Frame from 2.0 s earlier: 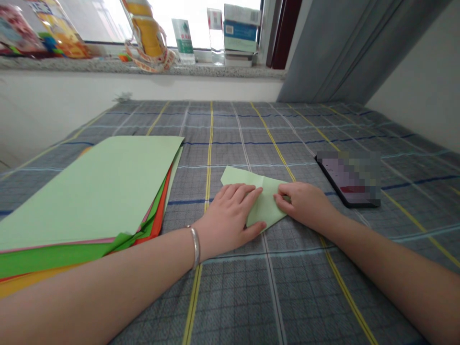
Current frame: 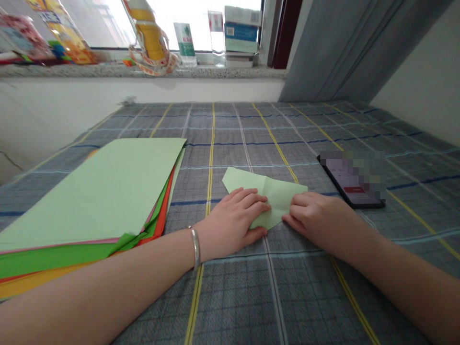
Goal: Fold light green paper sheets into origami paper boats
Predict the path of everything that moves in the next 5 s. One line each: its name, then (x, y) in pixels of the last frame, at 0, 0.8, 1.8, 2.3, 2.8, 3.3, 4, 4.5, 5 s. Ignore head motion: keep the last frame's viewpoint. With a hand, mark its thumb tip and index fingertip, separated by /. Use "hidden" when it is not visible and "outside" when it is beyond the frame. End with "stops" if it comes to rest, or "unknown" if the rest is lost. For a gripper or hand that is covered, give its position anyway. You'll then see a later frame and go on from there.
left hand: (266, 232)/(273, 211) (265, 232)/(265, 220) (265, 233)/(272, 210) (264, 233)/(271, 212) (264, 233)/(270, 212) (264, 233)/(271, 213) (265, 234)/(274, 227) (255, 234)/(263, 239) (246, 231)/(254, 247)
right hand: (287, 215)/(296, 222) (296, 207)/(312, 212) (280, 216)/(276, 179) (287, 213)/(282, 179) (294, 208)/(286, 176) (306, 202)/(292, 172) (288, 202)/(275, 181) (280, 214)/(270, 191) (281, 214)/(270, 191)

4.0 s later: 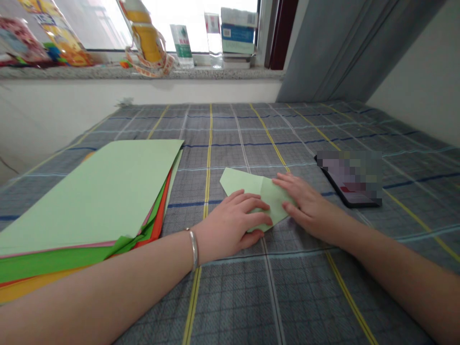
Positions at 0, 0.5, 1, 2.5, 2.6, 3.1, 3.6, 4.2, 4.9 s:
left hand: (263, 235)/(272, 228) (253, 235)/(261, 240) (244, 232)/(252, 248) (241, 231)/(267, 220) (238, 227)/(265, 219) (232, 206)/(250, 200) (252, 227)/(268, 225) (241, 208)/(256, 220) (243, 207)/(250, 214)
right hand: (286, 202)/(273, 182) (278, 214)/(267, 191) (279, 214)/(268, 192) (295, 188)/(292, 191) (291, 188)/(294, 195) (291, 204)/(282, 200) (277, 220)/(275, 218) (289, 207)/(285, 209) (284, 218)/(275, 221)

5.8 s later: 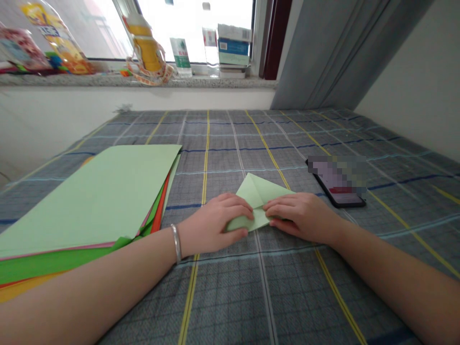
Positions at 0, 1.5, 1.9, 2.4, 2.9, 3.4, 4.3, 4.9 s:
left hand: (247, 232)/(255, 223) (245, 223)/(246, 216) (245, 229)/(234, 222) (242, 215)/(238, 216) (242, 208)/(236, 211) (241, 202)/(236, 205) (238, 198)/(238, 200) (234, 195)/(231, 197)
right hand: (273, 224)/(269, 220) (272, 218)/(271, 219) (275, 217)/(276, 216) (275, 209)/(275, 209) (273, 205)/(275, 204) (269, 198)/(272, 198) (262, 192)/(267, 191) (277, 191)/(280, 194)

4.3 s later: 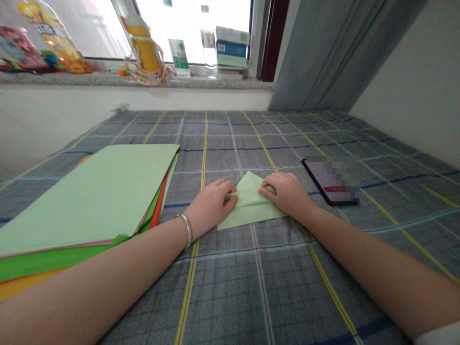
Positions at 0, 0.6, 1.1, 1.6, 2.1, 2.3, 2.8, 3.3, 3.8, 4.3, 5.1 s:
left hand: (236, 197)/(235, 198) (232, 193)/(228, 195) (228, 192)/(225, 195) (228, 196)/(233, 192) (247, 222)/(257, 198) (247, 224)/(259, 200) (247, 224)/(260, 201) (247, 226)/(265, 205) (247, 226)/(264, 204) (248, 226)/(260, 204) (247, 225)/(258, 208)
right hand: (259, 191)/(264, 190) (274, 189)/(277, 192) (272, 189)/(273, 191) (270, 191)/(271, 193) (269, 191)/(270, 193) (271, 190)/(272, 191) (287, 194)/(282, 187) (288, 194)/(282, 188) (288, 193)/(282, 189) (266, 211)/(261, 211) (276, 205)/(274, 209)

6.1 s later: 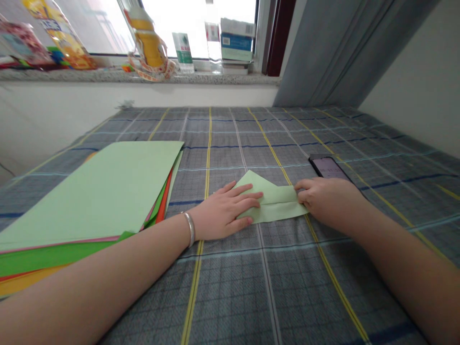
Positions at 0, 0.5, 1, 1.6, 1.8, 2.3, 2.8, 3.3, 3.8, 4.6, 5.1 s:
left hand: (252, 221)/(263, 207) (251, 221)/(266, 206) (244, 221)/(258, 209) (238, 220)/(249, 212) (239, 219)/(245, 211) (232, 214)/(228, 217) (225, 215)/(223, 220) (218, 217)/(216, 222) (221, 215)/(218, 220) (243, 218)/(259, 207) (247, 224)/(258, 205)
right hand: (306, 199)/(306, 207) (272, 207)/(259, 192) (266, 218)/(258, 191) stops

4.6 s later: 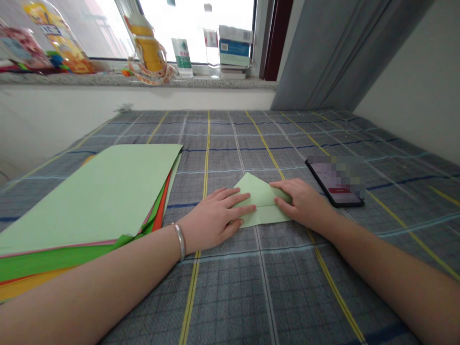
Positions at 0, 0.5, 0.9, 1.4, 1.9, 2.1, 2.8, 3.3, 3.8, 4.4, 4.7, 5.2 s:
folded light green paper: (255, 203) (260, 202) (270, 180) (268, 200) (261, 204) (260, 198) (262, 195) (264, 192) (275, 202) (262, 190) (263, 180) (259, 201)
left hand: (241, 220)/(256, 210) (245, 226)/(256, 207) (243, 222)/(257, 206) (246, 229)/(259, 204) (254, 255)/(253, 211) (253, 249)/(253, 203) (242, 232)/(263, 211) (246, 218)/(262, 208) (247, 228)/(263, 227) (230, 193)/(232, 194) (226, 182)/(228, 179) (230, 198)/(235, 186)
right hand: (277, 199)/(269, 186) (279, 193)/(275, 195) (294, 176)/(294, 181) (279, 201)/(268, 197) (267, 212)/(266, 215) (266, 208)/(272, 217) (263, 214)/(270, 222) (263, 216)/(264, 203) (277, 194)/(275, 170) (281, 186)/(279, 185) (291, 178)/(291, 179) (281, 188)/(278, 184)

